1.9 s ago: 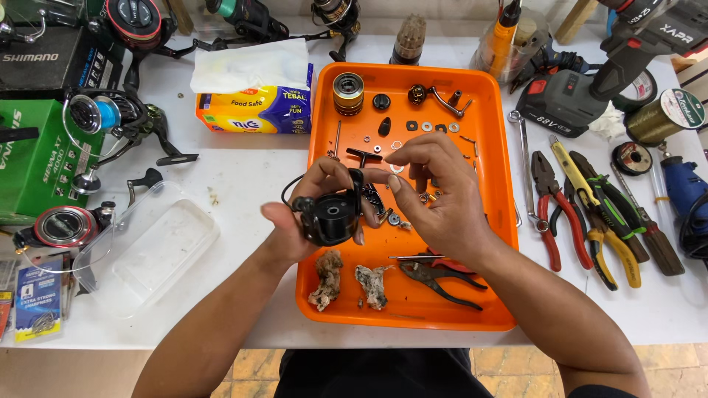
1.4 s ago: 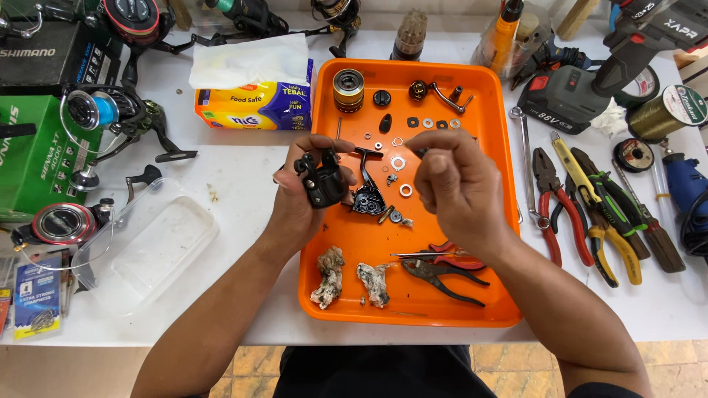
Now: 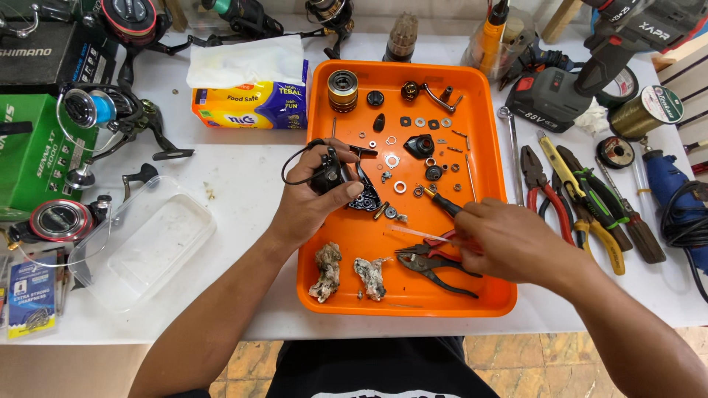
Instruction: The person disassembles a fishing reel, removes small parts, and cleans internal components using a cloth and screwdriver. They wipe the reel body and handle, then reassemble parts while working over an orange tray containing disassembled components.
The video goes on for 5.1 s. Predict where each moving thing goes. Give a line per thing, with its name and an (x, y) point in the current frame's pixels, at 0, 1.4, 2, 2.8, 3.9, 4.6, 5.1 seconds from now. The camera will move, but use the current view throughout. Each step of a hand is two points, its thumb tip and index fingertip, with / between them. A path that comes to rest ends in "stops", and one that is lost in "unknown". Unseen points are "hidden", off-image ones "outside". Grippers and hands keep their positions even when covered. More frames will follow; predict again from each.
black reel rotor with bail wire: (325, 177) (310, 167) (305, 165) (303, 167) (304, 169) stops
red-handled screwdriver: (451, 241) (417, 216) (413, 217) (403, 214) (394, 216) stops
left hand: (363, 187)/(355, 161) (346, 169)/(338, 159) (342, 165)/(329, 157) (338, 164)/(329, 165) (338, 166)/(329, 169) (339, 169)/(329, 172) (341, 174)/(334, 171)
right hand: (466, 253)/(464, 239) (426, 228)/(406, 205) (413, 226)/(401, 210) (405, 224)/(390, 196) (403, 233)/(393, 204) (394, 252)/(389, 205) (397, 248)/(388, 208)

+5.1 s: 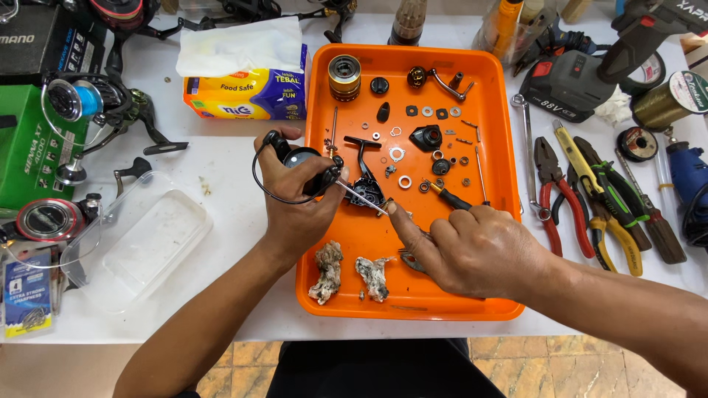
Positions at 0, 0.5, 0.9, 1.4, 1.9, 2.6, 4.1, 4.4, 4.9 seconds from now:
black reel rotor with bail wire: (306, 169) (324, 174) (340, 185) (355, 192) (360, 195) (363, 199) (354, 192) (356, 193) (355, 187)
red-handled screwdriver: (396, 219) hidden (411, 257) (389, 282) (395, 279) (397, 279) (465, 244) (469, 236) (474, 226)
left hand: (343, 170)/(335, 167) (363, 178)/(353, 185) (377, 190)/(371, 202) (391, 214)/(386, 212) (395, 219)/(378, 219) (396, 220)/(383, 224) (389, 220)/(390, 200) (375, 220)/(373, 171) (336, 167)/(369, 165)
right hand: (402, 251)/(394, 209) (423, 241)/(413, 214) (434, 377)/(424, 354) (380, 371)/(413, 370) (388, 369)/(426, 370) (400, 380)/(416, 373) (520, 364)/(538, 358) (413, 230)/(404, 220) (401, 238)/(395, 227)

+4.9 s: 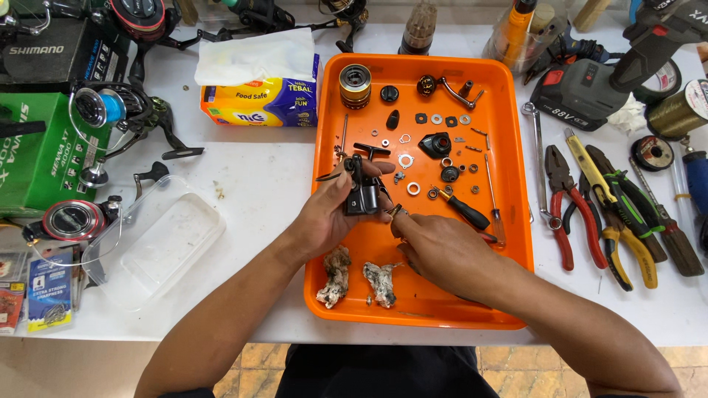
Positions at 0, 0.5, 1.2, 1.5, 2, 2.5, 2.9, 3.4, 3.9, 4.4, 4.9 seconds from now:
black reel rotor with bail wire: (363, 193) (359, 197) (374, 217) (367, 214) (365, 214) (374, 220) (374, 220) (374, 220) (376, 231) stops
red-handled screwdriver: (478, 234) (418, 247) stops
left hand: (345, 174)/(377, 172) (348, 178)/(379, 169) (405, 247)/(400, 205) (395, 237)/(389, 209) (397, 249)/(387, 202) (411, 261)/(404, 217) (411, 261)/(405, 216) (409, 259)/(404, 217) (409, 271)/(407, 228) (410, 266)/(403, 227) (408, 259)/(400, 223)
right hand: (408, 245)/(403, 233) (407, 232)/(418, 221) (407, 221)/(396, 205) (402, 222)/(408, 220) (390, 243)/(404, 226) (405, 245)/(406, 235) (406, 241)/(410, 228) (400, 246)/(404, 238) (405, 248)/(413, 239) (403, 238)/(415, 236) (406, 234)/(416, 230)

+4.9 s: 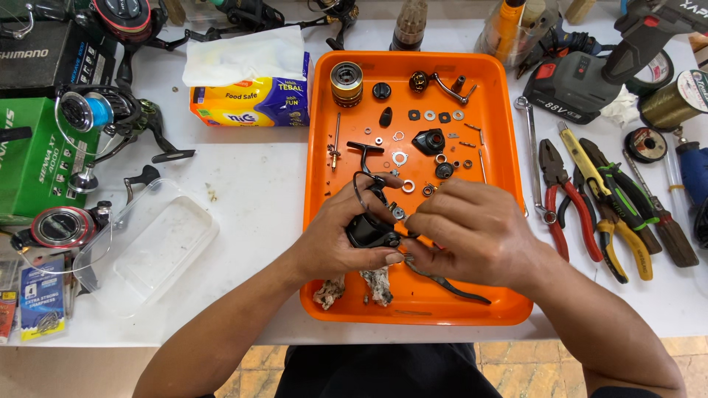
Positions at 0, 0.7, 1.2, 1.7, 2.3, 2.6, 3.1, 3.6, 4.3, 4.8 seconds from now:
black reel rotor with bail wire: (370, 229) (371, 231) (362, 247) (364, 255) (365, 265) (364, 262) (363, 206) (366, 212) (350, 214) (350, 219)
left hand: (403, 259)/(395, 223) (398, 258)/(401, 233) (367, 270)/(383, 249) (373, 297)/(392, 250) (375, 320)/(372, 234) (373, 315)/(368, 230) (400, 234)/(357, 178) (339, 176)/(378, 180) (326, 177)/(344, 194) (337, 181)/(353, 198)
right hand: (400, 235)/(410, 230) (406, 235)/(409, 230) (400, 246)/(378, 190) (400, 244)/(384, 202) (396, 246)/(387, 203) (397, 245)/(387, 200) (390, 230)/(398, 212) (408, 202)/(400, 197) (392, 203)/(392, 200) (395, 204)/(384, 202)

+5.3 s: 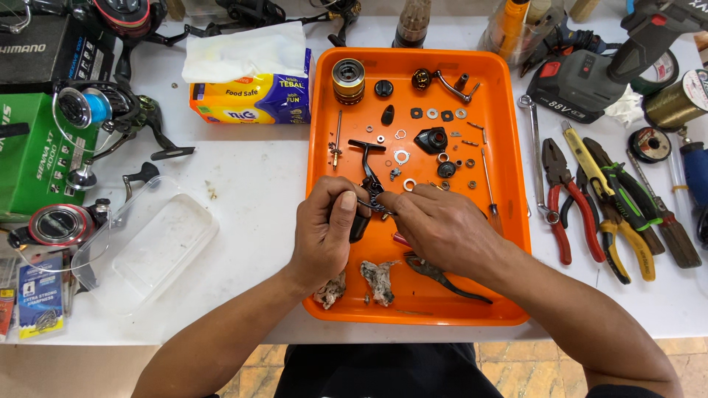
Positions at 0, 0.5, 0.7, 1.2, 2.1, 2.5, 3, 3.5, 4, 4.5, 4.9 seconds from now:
black reel rotor with bail wire: (356, 219) (358, 221) (359, 221) (358, 221) (334, 212) (345, 212) (346, 210) (347, 215) (348, 209) (369, 196) (366, 199)
left hand: (345, 190)/(361, 201) (346, 194)/(361, 207) (348, 191)/(363, 205) (348, 189)/(361, 204) (286, 163)/(316, 180) (292, 162)/(326, 185) (306, 164)/(327, 185) (304, 159)/(333, 186) (298, 155)/(340, 175) (377, 212)/(341, 141) (387, 224)/(348, 139)
right hand: (398, 208)/(384, 202) (400, 210)/(383, 200) (402, 205)/(386, 194) (398, 211)/(380, 195) (389, 224)/(383, 175) (387, 229)/(385, 167) (385, 206)/(372, 194) (393, 207)/(382, 195) (389, 226)/(389, 217) (393, 206)/(392, 203) (401, 201)/(399, 201)

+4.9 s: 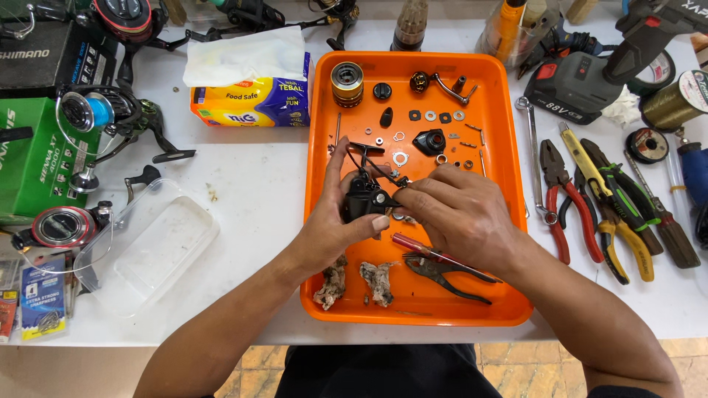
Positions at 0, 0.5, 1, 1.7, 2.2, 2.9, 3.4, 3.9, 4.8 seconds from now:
black reel rotor with bail wire: (364, 200) (371, 209) (368, 210) (357, 213) (360, 210) (362, 210) (367, 215) (367, 207) (363, 200)
left hand: (385, 225)/(346, 141) (388, 240)/(360, 160) (375, 227)/(354, 167) (380, 239)/(330, 182) (381, 231)/(333, 184) (382, 229)/(335, 187) (376, 238)/(339, 180) (375, 223)/(339, 147) (375, 219)/(331, 137)
right hand: (398, 202)/(396, 202) (408, 204)/(402, 192) (400, 219)/(389, 198) (397, 224)/(389, 202) (396, 220)/(389, 196) (398, 219)/(392, 197) (389, 232)/(386, 190) (395, 209)/(390, 174) (398, 191)/(384, 195)

